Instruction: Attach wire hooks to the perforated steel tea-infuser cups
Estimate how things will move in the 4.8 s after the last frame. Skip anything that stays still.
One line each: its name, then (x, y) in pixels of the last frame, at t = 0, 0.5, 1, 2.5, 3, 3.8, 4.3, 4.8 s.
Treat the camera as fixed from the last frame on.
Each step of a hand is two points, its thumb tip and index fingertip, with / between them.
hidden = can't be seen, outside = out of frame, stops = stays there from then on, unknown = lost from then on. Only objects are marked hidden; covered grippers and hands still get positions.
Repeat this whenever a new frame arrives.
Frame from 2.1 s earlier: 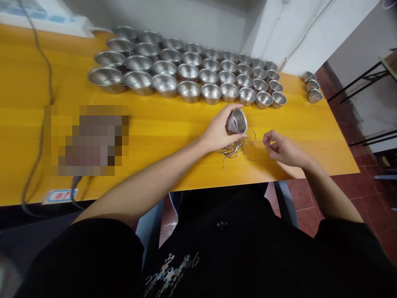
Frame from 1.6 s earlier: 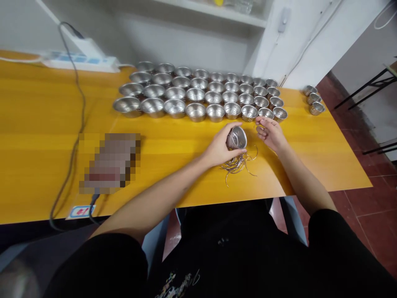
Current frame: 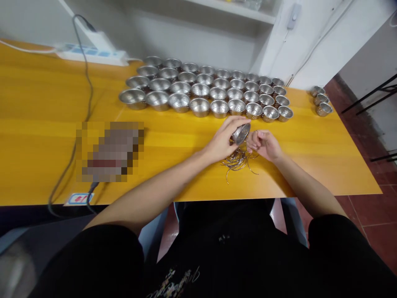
perforated steel tea-infuser cup: (240, 133) (241, 135) (240, 134) (241, 141) (240, 142) (241, 142) (238, 144) (236, 147)
curved wire hook: (247, 141) (248, 141) (247, 141) (242, 143) (242, 143) (243, 143) (242, 150) (243, 151)
left hand: (237, 142)/(251, 123) (236, 144)/(252, 125) (237, 143)/(248, 122) (244, 154)/(246, 137) (245, 155)/(246, 141) (245, 156)/(247, 140) (241, 161)/(248, 140) (240, 164)/(247, 145)
right hand: (258, 131)/(260, 147) (257, 131)/(259, 147) (260, 130)/(261, 146) (246, 150)/(251, 153) (245, 150)/(252, 154) (245, 151)/(254, 155) (244, 157)/(250, 160) (243, 157)/(248, 162)

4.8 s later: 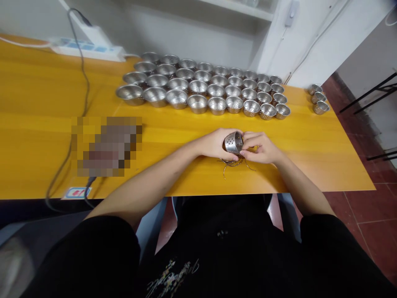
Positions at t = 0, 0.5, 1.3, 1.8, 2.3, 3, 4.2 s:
curved wire hook: (239, 147) (240, 147) (241, 144) (243, 141) (242, 140) (242, 137) (246, 136)
left hand: (237, 160)/(244, 142) (236, 158)/(241, 144) (240, 157)/(248, 134) (243, 155)/(249, 126) (244, 156)/(251, 124) (243, 154)/(249, 125) (244, 154)/(251, 129)
right hand: (239, 153)/(244, 158) (239, 153)/(246, 157) (240, 152)/(244, 150) (243, 140)/(242, 132) (244, 136)/(240, 132) (242, 141)/(234, 141) (245, 135)/(246, 133)

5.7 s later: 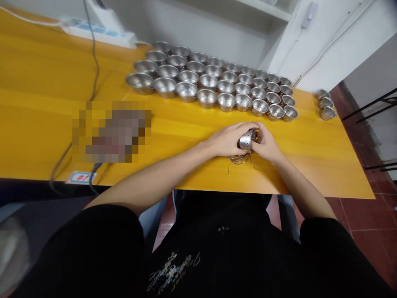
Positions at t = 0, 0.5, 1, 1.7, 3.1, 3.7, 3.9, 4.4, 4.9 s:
perforated steel tea-infuser cup: (246, 140) (246, 138) (245, 134) (245, 133) (246, 138) (246, 135) (245, 134) (244, 130) (244, 130)
left hand: (247, 150)/(259, 128) (248, 149)/(259, 126) (247, 146)/(256, 122) (247, 145)/(255, 121) (245, 148)/(258, 128) (244, 145)/(257, 123) (244, 144)/(256, 121) (245, 142)/(253, 118) (245, 142)/(254, 118)
right hand: (246, 143)/(247, 127) (251, 141)/(249, 125) (253, 136)/(256, 117) (256, 130)/(258, 121) (249, 139)/(254, 118) (249, 136)/(251, 122) (251, 134)/(252, 122) (254, 130)/(252, 129) (254, 132)/(250, 133)

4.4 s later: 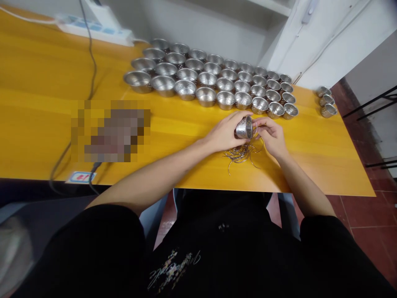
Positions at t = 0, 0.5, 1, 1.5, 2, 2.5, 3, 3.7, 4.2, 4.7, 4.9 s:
perforated steel tea-infuser cup: (244, 128) (244, 128) (244, 129) (244, 131) (245, 132) (243, 125) (246, 130) (246, 136) (247, 132) stops
left hand: (245, 140)/(253, 116) (245, 140)/(254, 116) (246, 141)/(252, 119) (244, 143)/(250, 123) (245, 144)/(251, 122) (245, 138)/(248, 114) (246, 143)/(251, 123) (250, 151)/(253, 128) (251, 148)/(253, 122) stops
right hand: (254, 129)/(252, 127) (254, 130)/(249, 131) (250, 133)/(248, 134) (244, 138)/(247, 135) (249, 136)/(256, 124) (255, 124)/(255, 128) (249, 135)/(249, 135) (244, 141)/(249, 141) (252, 135)/(257, 134) (250, 135)/(256, 137) (252, 134)/(259, 136)

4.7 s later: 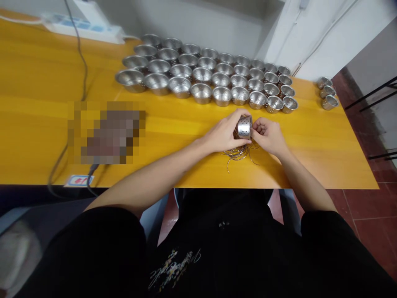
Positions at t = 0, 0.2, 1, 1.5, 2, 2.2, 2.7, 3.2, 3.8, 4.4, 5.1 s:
right hand: (248, 131)/(254, 133) (250, 130)/(257, 131) (245, 131)/(251, 133) (246, 132)/(252, 132) (244, 137)/(251, 136) (249, 131)/(255, 132) (254, 120)/(254, 127) (244, 132)/(248, 131) (250, 132)/(250, 138) (251, 121)/(255, 123) (249, 131)/(248, 128)

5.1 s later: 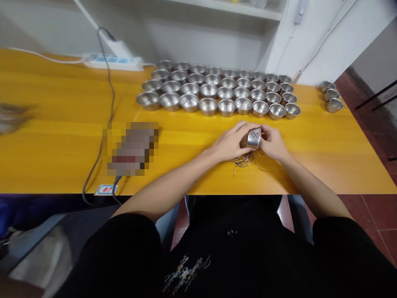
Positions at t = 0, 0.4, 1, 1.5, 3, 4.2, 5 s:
perforated steel tea-infuser cup: (252, 138) (250, 133) (249, 132) (248, 133) (249, 139) (245, 132) (248, 134)
left hand: (252, 149)/(260, 127) (251, 145)/(256, 122) (253, 146)/(254, 121) (252, 146)/(254, 122) (250, 151)/(258, 129) (245, 143)/(252, 122) (247, 146)/(256, 123)
right hand: (253, 138)/(253, 135) (256, 134)/(253, 126) (259, 133)/(257, 125) (258, 134)/(255, 125) (249, 144)/(250, 131) (253, 133)/(255, 133) (252, 137)/(264, 139)

